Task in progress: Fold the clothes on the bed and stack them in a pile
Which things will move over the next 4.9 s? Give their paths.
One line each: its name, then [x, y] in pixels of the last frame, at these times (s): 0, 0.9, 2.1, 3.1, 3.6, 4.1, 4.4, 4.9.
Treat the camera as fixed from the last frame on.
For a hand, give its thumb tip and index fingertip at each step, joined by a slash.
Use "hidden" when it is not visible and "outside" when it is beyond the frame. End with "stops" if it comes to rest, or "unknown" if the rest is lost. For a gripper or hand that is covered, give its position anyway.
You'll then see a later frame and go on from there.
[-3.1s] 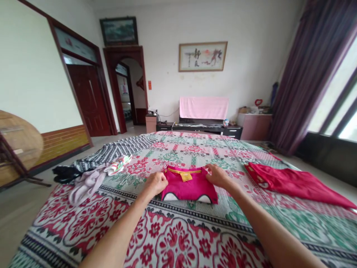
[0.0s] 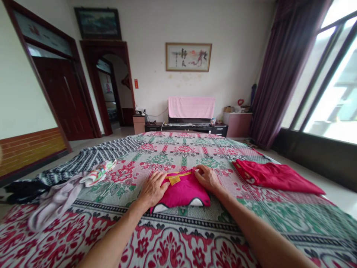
left hand: [167, 182]/[168, 174] [167, 182]/[168, 174] [168, 181]/[172, 175] [168, 182]/[170, 174] [169, 182]/[172, 178] [168, 182]/[172, 179] [168, 183]/[173, 178] [167, 182]/[170, 184]
right hand: [196, 172]/[195, 170] [195, 172]/[196, 163] [186, 172]/[182, 174] [182, 173]/[181, 176] [182, 171]/[181, 174] [184, 172]/[181, 172] [184, 178]/[176, 177] [179, 174]/[177, 179]

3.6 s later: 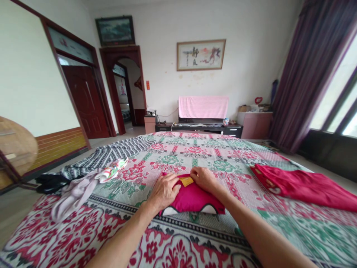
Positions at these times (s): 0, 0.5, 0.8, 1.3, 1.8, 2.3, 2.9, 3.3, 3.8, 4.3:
left hand: [180, 185]/[182, 180] [178, 184]/[182, 182] [178, 185]/[183, 180] [177, 184]/[179, 187] [180, 191]/[181, 189] [179, 191]/[181, 190] [179, 186]/[180, 185] [177, 187]/[181, 188] [184, 187]/[183, 174] [185, 190]/[182, 177]
right hand: [192, 173]/[192, 177] [195, 174]/[192, 175] [195, 181]/[186, 180] [189, 176]/[187, 182] [191, 177]/[187, 181] [189, 177]/[188, 185] [187, 178]/[188, 187] [190, 185]/[189, 190] [185, 182]/[179, 176] [186, 186]/[182, 178]

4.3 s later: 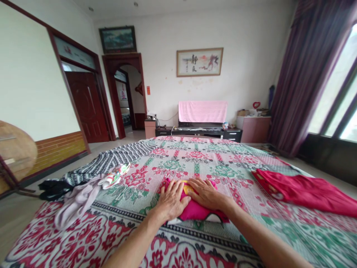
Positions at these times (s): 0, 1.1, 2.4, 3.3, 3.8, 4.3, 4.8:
magenta shirt with yellow collar: [194, 206] [192, 197] [189, 198] [213, 183] [268, 182] [275, 187] [275, 181]
left hand: [189, 197]/[185, 183] [170, 184]/[169, 186] [170, 188]/[168, 188] [211, 177]/[215, 175] [274, 184]/[269, 170] [274, 187]/[267, 173] [207, 189]/[212, 191]
right hand: [190, 192]/[185, 184] [218, 186]/[219, 194] [215, 189]/[212, 187] [264, 188]/[251, 177] [333, 185]/[313, 173] [341, 185]/[326, 174] [250, 198]/[237, 193]

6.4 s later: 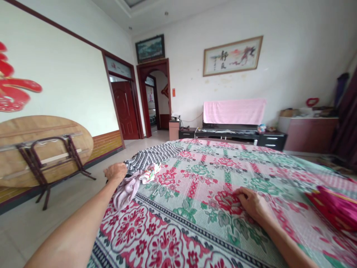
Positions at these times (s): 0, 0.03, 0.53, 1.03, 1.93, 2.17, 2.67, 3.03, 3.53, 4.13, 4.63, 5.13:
black and white striped sweater: hidden hidden [166, 171] [174, 174] [174, 170] [174, 170] [172, 171] [175, 173] [178, 174] [189, 185] [211, 189] [206, 187]
right hand: [241, 194]/[234, 194] [241, 194]/[234, 194] [242, 194]/[235, 194] [241, 195]/[234, 195] [212, 211]/[202, 191] [212, 211]/[204, 189] [211, 211]/[200, 188] [209, 209]/[200, 190] [209, 206]/[200, 193] [236, 187]/[231, 182] unknown

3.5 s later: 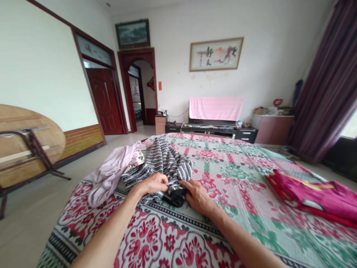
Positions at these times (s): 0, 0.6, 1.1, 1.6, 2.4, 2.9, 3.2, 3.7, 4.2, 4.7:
black and white striped sweater: [160, 166] [171, 176] [191, 178] [187, 177] [187, 172] [191, 168] [186, 168] [185, 167] [186, 168] [189, 169]
left hand: [166, 189]/[166, 189] [150, 172]/[151, 171] [163, 178]/[165, 179] [166, 179]/[166, 181] [159, 171]/[158, 167] [175, 176]/[175, 179] [161, 169]/[160, 170] [161, 170]/[160, 170] [169, 172]/[168, 173] [179, 176]/[177, 178]
right hand: [188, 193]/[180, 183] [212, 174]/[208, 170] unknown

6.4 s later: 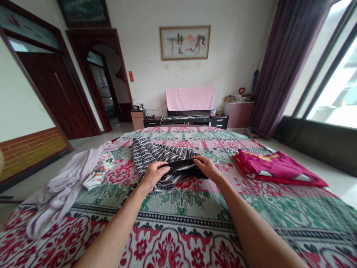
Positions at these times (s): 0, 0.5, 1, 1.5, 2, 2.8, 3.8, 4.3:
left hand: [169, 167]/[169, 164] [170, 169]/[167, 168] [170, 169]/[170, 173] [170, 168]/[169, 172] [171, 169]/[169, 175] [167, 163]/[168, 172] [167, 164]/[168, 171] [171, 173]/[171, 173]
right hand: [194, 160]/[190, 160] [188, 172]/[186, 170] [188, 170]/[194, 177] [190, 176]/[191, 178] [190, 168]/[190, 172] [191, 161]/[194, 171] [190, 168]/[192, 172] [190, 163]/[195, 172]

